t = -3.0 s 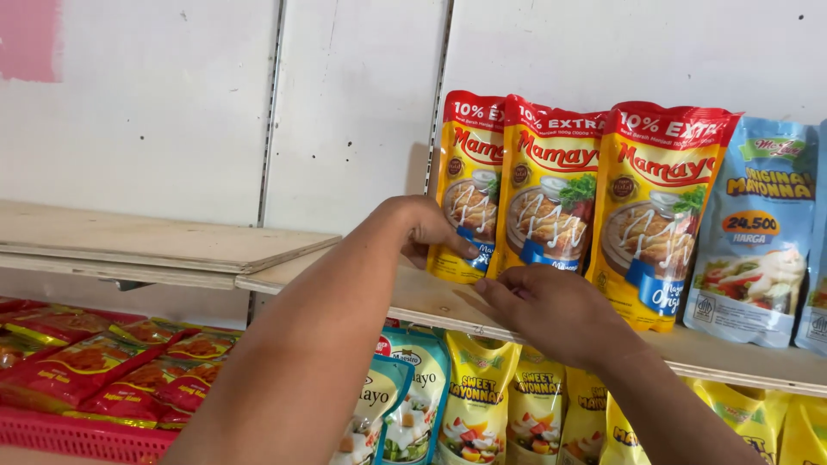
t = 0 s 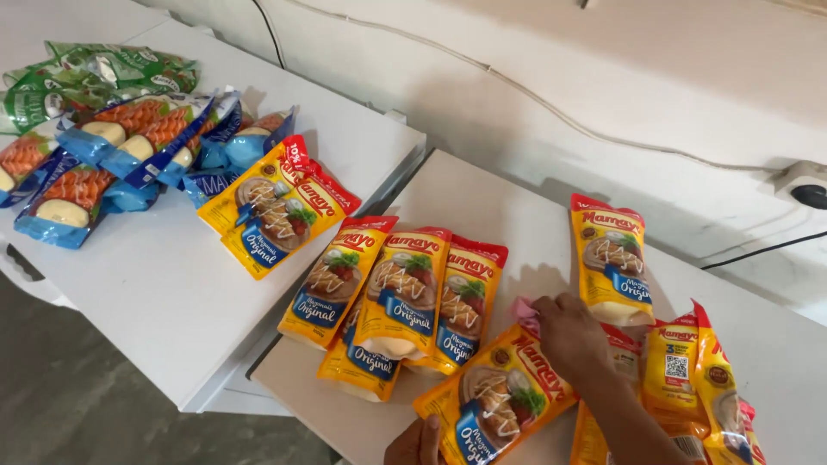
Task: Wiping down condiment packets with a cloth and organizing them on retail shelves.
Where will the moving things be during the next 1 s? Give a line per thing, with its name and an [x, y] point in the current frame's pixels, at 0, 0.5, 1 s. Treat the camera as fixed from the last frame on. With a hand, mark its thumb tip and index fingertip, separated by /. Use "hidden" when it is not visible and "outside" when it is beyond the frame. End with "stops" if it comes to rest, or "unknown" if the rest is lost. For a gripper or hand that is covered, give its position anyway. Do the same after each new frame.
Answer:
pink cloth: [526, 311] [541, 361] [627, 349]
right hand: [513, 336]/[509, 325] [543, 386]/[540, 371] [614, 364]/[624, 362]

